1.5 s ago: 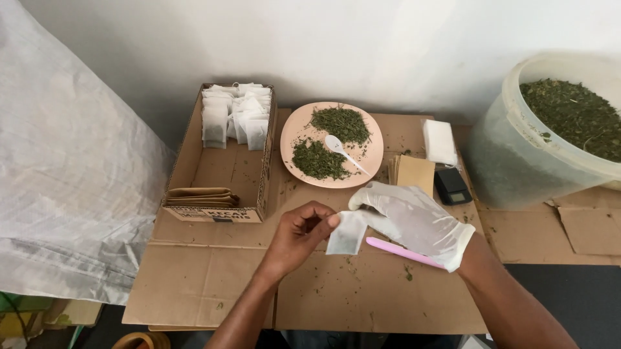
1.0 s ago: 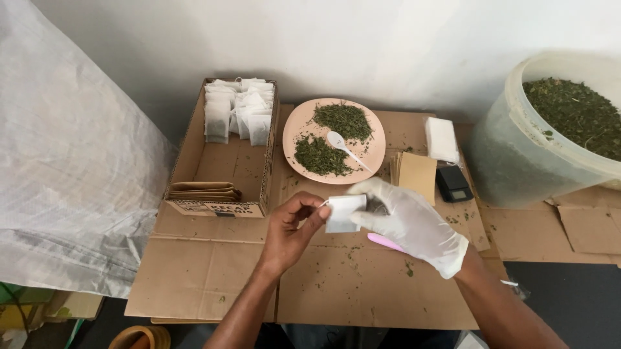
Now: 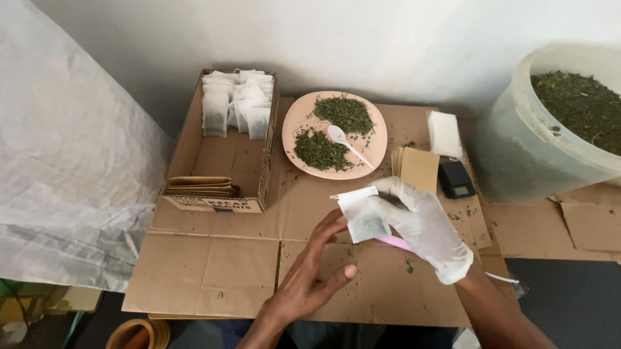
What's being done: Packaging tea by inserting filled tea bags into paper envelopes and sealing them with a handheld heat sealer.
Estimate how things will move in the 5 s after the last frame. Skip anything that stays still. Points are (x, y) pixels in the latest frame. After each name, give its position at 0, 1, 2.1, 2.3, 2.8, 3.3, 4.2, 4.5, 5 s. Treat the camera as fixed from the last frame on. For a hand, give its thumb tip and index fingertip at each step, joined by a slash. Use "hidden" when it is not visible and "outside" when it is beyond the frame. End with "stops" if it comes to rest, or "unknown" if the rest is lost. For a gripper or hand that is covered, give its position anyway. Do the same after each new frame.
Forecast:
white filled tea bag: (364, 214) (337, 205) (366, 231) (367, 233) (364, 234) (359, 231) stops
pink handheld heat sealer: (400, 243) (412, 237) (399, 222) (399, 223) (398, 223) (390, 219) (386, 219) stops
left hand: (353, 269)/(347, 219) (335, 210)/(325, 167) (363, 236)/(368, 194) (365, 237)/(370, 195) (362, 236)/(366, 195) (355, 231)/(356, 188) (355, 233)/(351, 190) stops
right hand: (370, 201)/(364, 196) (400, 257)/(417, 221) (389, 240)/(387, 214) (387, 240)/(385, 217) (385, 237)/(382, 220) (378, 234)/(376, 220) (371, 236)/(373, 217) (371, 235)/(371, 216) (369, 235)/(368, 219)

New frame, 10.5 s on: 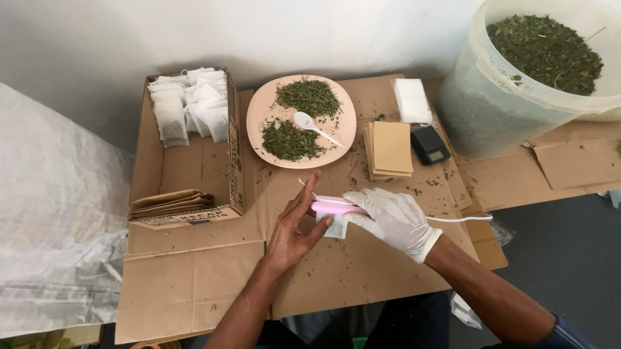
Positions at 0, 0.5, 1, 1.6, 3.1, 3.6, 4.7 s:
white filled tea bag: (333, 221) (333, 220) (332, 220) (334, 220) (315, 206) stops
pink handheld heat sealer: (352, 207) (352, 206) (352, 208) (353, 209) (387, 211) (389, 222) (389, 222)
left hand: (330, 220)/(311, 174) (331, 220)/(311, 174) (331, 219)/(311, 174) (331, 220)/(312, 175) (310, 209)/(283, 167) stops
right hand: (348, 214)/(348, 198) (349, 213)/(349, 198) (349, 213)/(347, 198) (349, 215)/(346, 199) (378, 225)/(380, 197) (391, 195)/(396, 184) (397, 168)/(395, 162)

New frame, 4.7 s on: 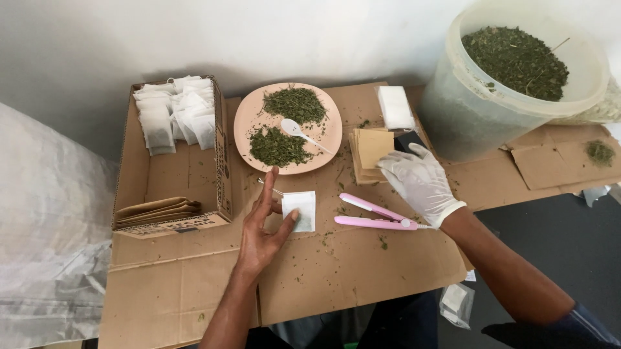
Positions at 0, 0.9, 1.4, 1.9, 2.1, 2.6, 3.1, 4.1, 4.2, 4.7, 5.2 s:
white filled tea bag: (299, 211) (320, 230) (323, 238) (334, 205) (361, 177) (324, 203) (330, 220) (334, 225) (335, 225) hidden hidden
brown paper envelope: (376, 148) (306, 248) (308, 261) (307, 240) (297, 235) (317, 215) (314, 198) (320, 211) (322, 211) (320, 213) (321, 225)
left hand: (295, 214)/(268, 173) (314, 228)/(293, 174) (315, 237)/(302, 185) (309, 234)/(257, 180) (296, 225)/(228, 180) (314, 223)/(273, 174) (325, 226)/(322, 198) (321, 230)/(332, 193) (324, 233)/(332, 188) (320, 232)/(319, 175) (329, 246)/(324, 189)
right hand: (382, 172)/(380, 166) (314, 198)/(299, 173) (333, 208)/(325, 194) (339, 210)/(330, 198) (361, 175)/(350, 154) (321, 217)/(316, 214) (313, 215)/(319, 212) (325, 212)/(328, 209) (324, 211)/(322, 207) (331, 211)/(338, 201) (328, 225)/(341, 221)

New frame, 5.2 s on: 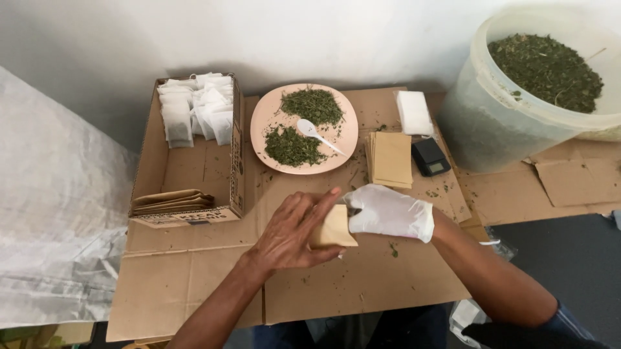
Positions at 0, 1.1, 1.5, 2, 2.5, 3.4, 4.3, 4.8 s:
white filled tea bag: hidden hidden (341, 217) (352, 204) (342, 196) (328, 201) (319, 214) (350, 182)
brown paper envelope: (333, 228) (337, 231) (328, 225) (323, 228) (325, 223) (318, 213) (311, 213) (317, 191)
left hand: (339, 250)/(339, 191) (353, 248)/(353, 194) (338, 240)/(327, 201) (342, 243)/(317, 202) (347, 242)/(315, 199) (340, 226)/(304, 189) (334, 217)/(306, 196) (283, 201)/(295, 187)
right hand: (340, 229)/(353, 225) (338, 234)/(344, 227) (334, 229)/(336, 217) (358, 208)/(354, 199) (336, 203)/(329, 192) (333, 208)/(332, 196) (315, 232)/(308, 222) (349, 195)/(336, 181)

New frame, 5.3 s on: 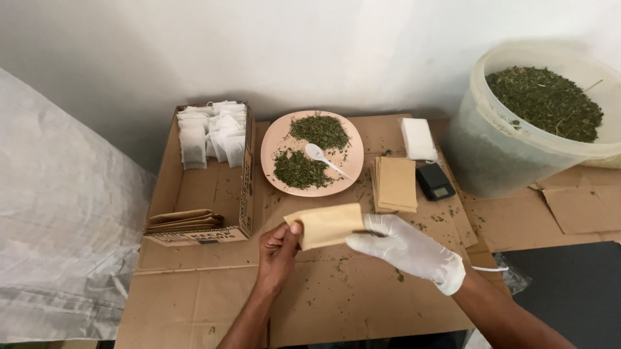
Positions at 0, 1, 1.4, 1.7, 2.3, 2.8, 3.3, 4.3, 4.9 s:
pink handheld heat sealer: (364, 249) (364, 249) (364, 249) (364, 249) (364, 249) (364, 249) (364, 249) (389, 245) (335, 240)
brown paper envelope: (326, 225) (317, 214) (332, 222) (329, 247) (326, 258) (329, 262) (334, 254) (319, 246) (325, 254)
left hand: (296, 225)/(298, 249) (305, 232)/(301, 222) (324, 241)/(319, 226) (331, 227)/(329, 231) (317, 232)/(323, 223) (323, 230)/(327, 228) (331, 257)/(336, 242) (314, 250)/(318, 244) (322, 256)/(327, 251)
right hand: (346, 241)/(325, 225) (359, 220)/(356, 193) (344, 214)/(342, 206) (333, 233)/(343, 227) (342, 235)/(342, 235) (343, 236)/(342, 240) (349, 233)/(347, 232) (382, 253)/(387, 223) (346, 248)/(346, 224)

